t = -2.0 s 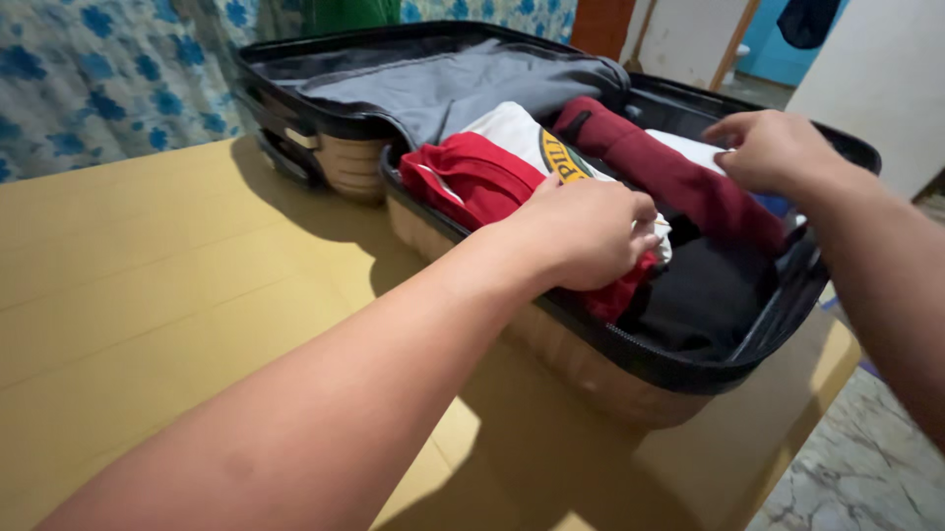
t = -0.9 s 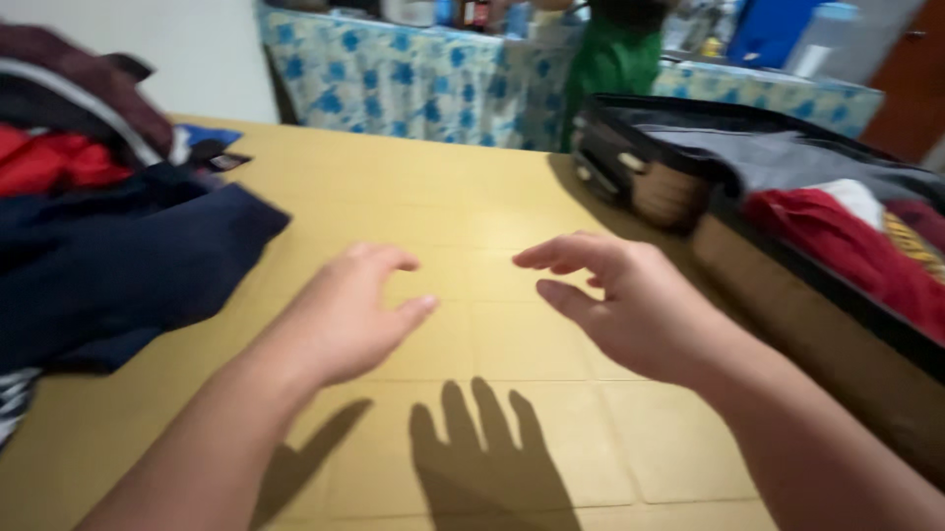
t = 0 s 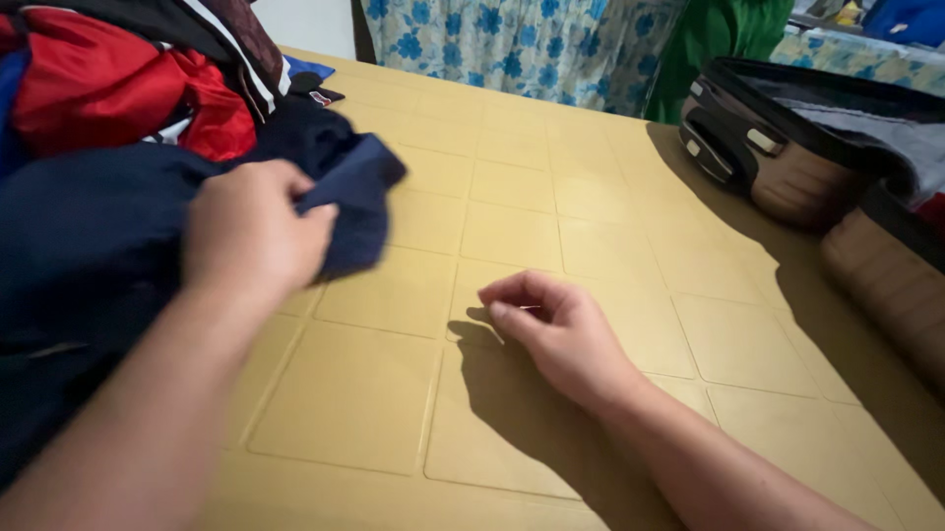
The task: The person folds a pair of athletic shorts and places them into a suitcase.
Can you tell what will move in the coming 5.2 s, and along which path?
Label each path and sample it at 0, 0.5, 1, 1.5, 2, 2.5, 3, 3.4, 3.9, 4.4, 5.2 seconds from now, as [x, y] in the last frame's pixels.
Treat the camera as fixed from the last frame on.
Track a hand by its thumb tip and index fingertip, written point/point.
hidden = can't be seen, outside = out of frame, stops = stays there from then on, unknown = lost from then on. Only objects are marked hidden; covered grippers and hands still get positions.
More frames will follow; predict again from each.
navy athletic shorts with striped sides: [140, 258] [339, 268] [439, 243] [448, 298] [486, 258] [532, 287] [523, 230] [487, 319] [470, 339] [475, 392] [498, 284]
left hand: [331, 207]/[308, 193] [495, 245]/[495, 205] [398, 225]/[372, 188] [436, 256]/[432, 245] [365, 180]/[355, 174] [403, 167]/[405, 194] [301, 156]/[282, 147] [269, 233]/[202, 264] [316, 319]/[296, 271] [337, 342]/[347, 289] [407, 278]/[383, 239]
right hand: [494, 307]/[484, 300] [528, 261]/[521, 227] [624, 209]/[632, 190] [517, 284]/[518, 259] [598, 257]/[576, 242] [566, 353]/[560, 246] [699, 227]/[701, 187] [677, 297]/[647, 316] [587, 301]/[592, 290] [565, 315]/[554, 247] [549, 332]/[543, 291]

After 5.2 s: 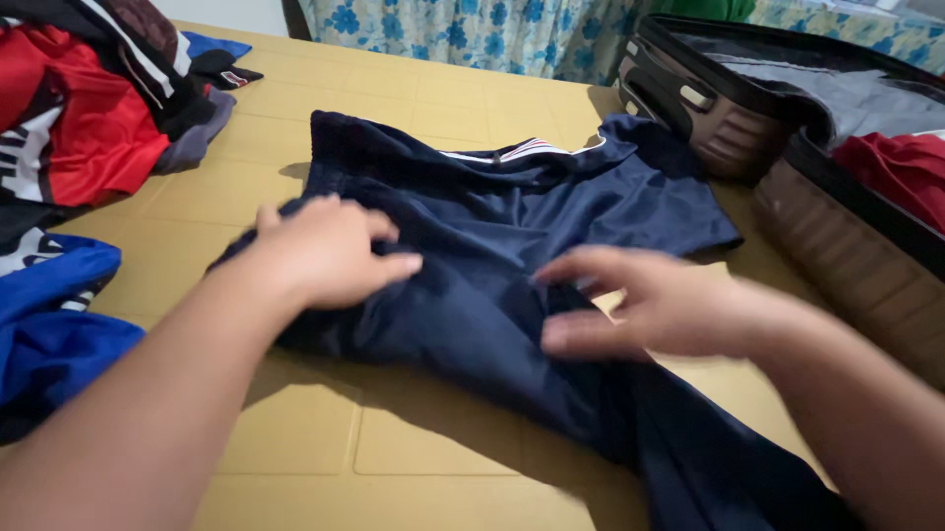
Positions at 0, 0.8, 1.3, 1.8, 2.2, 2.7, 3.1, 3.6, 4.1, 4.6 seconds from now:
navy athletic shorts with striped sides: [502, 273] [520, 254] [522, 228] [531, 307] [530, 311] [519, 305] [526, 304] [528, 313] [521, 314] [506, 308]
left hand: [412, 266]/[387, 226] [369, 267]/[360, 252] [248, 208]/[252, 215] [394, 227]/[389, 198] [495, 283]/[464, 229] [540, 335]/[525, 276] [548, 342]/[534, 269] [545, 369]/[519, 289] [461, 288]/[437, 251] [423, 150]/[398, 117]
right hand: [558, 319]/[549, 280] [635, 297]/[672, 232] [768, 302]/[733, 266] [694, 254]/[691, 249] [607, 344]/[606, 287] [596, 315]/[600, 264] [571, 344]/[567, 291] [606, 352]/[611, 326] [580, 314]/[603, 307] [612, 226]/[616, 213]

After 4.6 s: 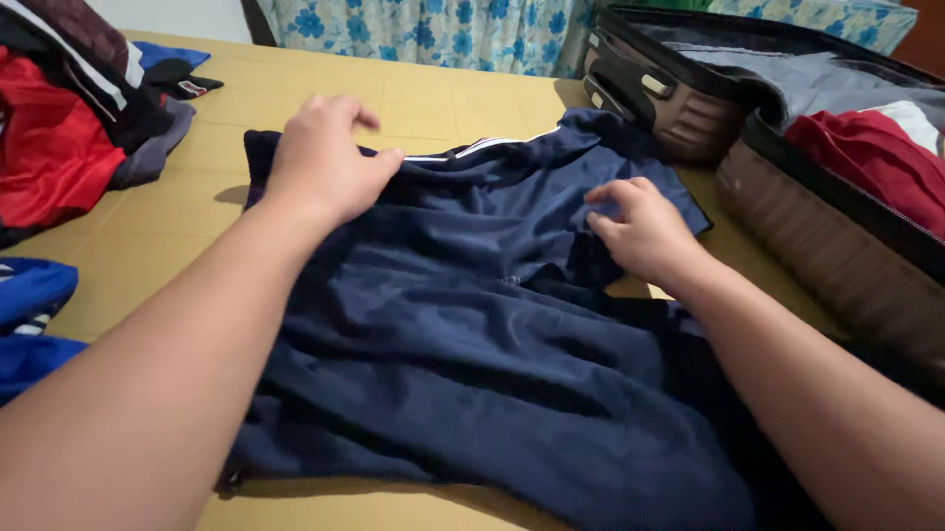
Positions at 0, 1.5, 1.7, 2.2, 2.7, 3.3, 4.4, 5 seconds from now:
navy athletic shorts with striped sides: [487, 310] [451, 287] [430, 245] [419, 233] [416, 229] [398, 219] [404, 265] [401, 255]
left hand: [394, 156]/[368, 123] [433, 270]/[419, 232] [386, 237]/[370, 199] [445, 266]/[415, 228] [408, 296]/[391, 278] [386, 241]/[347, 231] [381, 384]/[360, 389] [361, 456]/[345, 447]
right hand: [588, 222]/[592, 209] [588, 269]/[597, 259] [617, 268]/[629, 269] [656, 249]/[654, 227] [706, 241]/[747, 234] [751, 239]/[744, 257] [722, 289]/[721, 294] [747, 213]/[756, 184]

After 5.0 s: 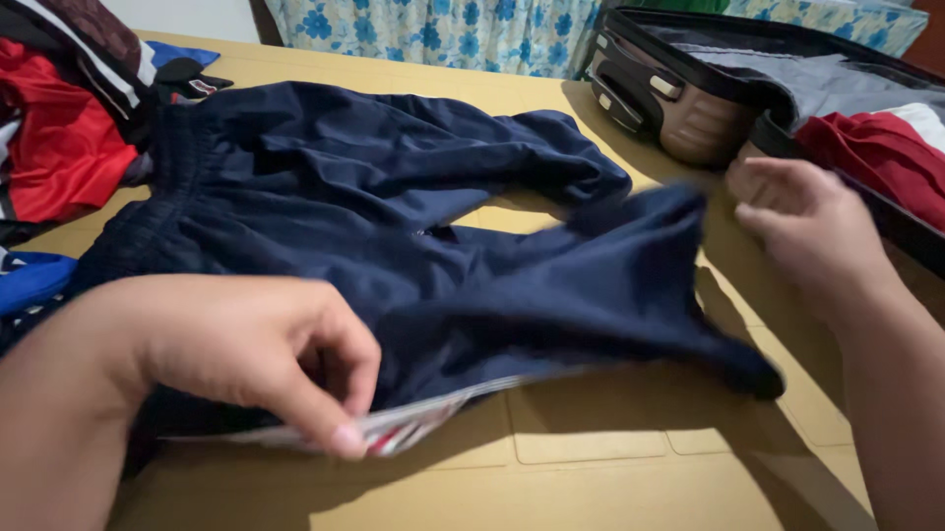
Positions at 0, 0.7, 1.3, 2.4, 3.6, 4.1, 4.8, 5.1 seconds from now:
navy athletic shorts with striped sides: [399, 251] [401, 266] [401, 245] [412, 277] [428, 276] [415, 269] [404, 253] [409, 254]
left hand: [360, 447]/[345, 440] [454, 247]/[444, 230] [528, 289]/[475, 297] [504, 382]/[494, 393] [430, 191]/[422, 205] [514, 295]/[515, 247] [602, 453]/[582, 387] [600, 430]/[588, 417]
right hand: [741, 208]/[750, 179] [684, 311]/[707, 293] [728, 298]/[735, 280] [748, 273]/[752, 278] [779, 222]/[774, 229] [657, 276]/[661, 254] [718, 210]/[719, 199] [716, 227]/[721, 203]

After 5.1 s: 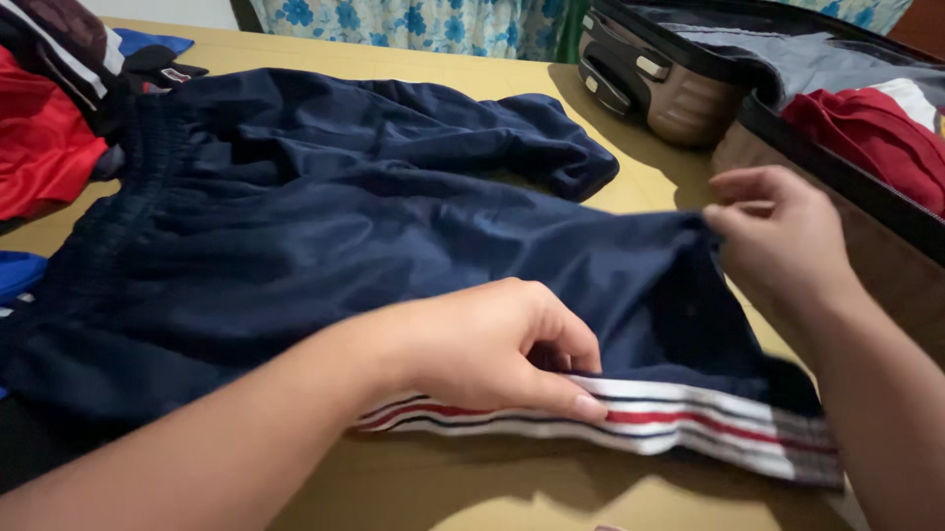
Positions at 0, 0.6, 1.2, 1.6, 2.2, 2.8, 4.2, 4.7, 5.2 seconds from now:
navy athletic shorts with striped sides: [399, 243] [399, 222] [433, 265] stops
left hand: [590, 419]/[579, 406] [501, 379]/[497, 329] [495, 286]/[485, 279] [481, 252]/[460, 206] [429, 263]/[406, 212] [430, 262]/[402, 212] [436, 255]/[404, 209] [339, 276]/[305, 216] [464, 315]/[460, 249]
right hand: [709, 216]/[714, 192] [787, 295]/[775, 263] [669, 305]/[678, 300] [587, 342]/[610, 267] [712, 322]/[755, 303] [548, 226]/[570, 200] [598, 235]/[610, 226] [606, 237]/[633, 203] [477, 304]/[476, 249]

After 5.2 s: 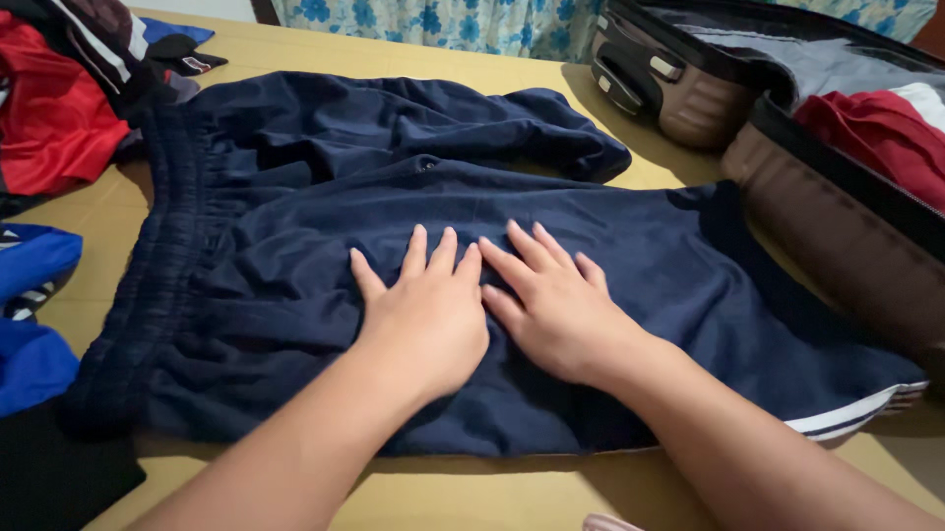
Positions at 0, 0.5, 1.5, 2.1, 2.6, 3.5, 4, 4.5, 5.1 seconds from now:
navy athletic shorts with striped sides: [443, 258] [444, 260] [445, 259] [443, 267] [431, 293] [421, 300] [420, 294] [408, 289] [415, 286]
left hand: [473, 308]/[470, 243] [432, 306]/[379, 229] [461, 248]/[437, 197] [415, 222]/[381, 215] [428, 237]/[399, 261] [321, 184]/[239, 151] [309, 178]/[213, 136] [308, 171]/[206, 129] [296, 165]/[233, 145]
right hand: [487, 297]/[485, 244] [587, 291]/[597, 241] [541, 242]/[552, 198] [597, 239]/[626, 221] [555, 167]/[542, 174] [684, 145]/[723, 119] [533, 186]/[528, 161] [431, 216]/[425, 180] [499, 224]/[518, 172]

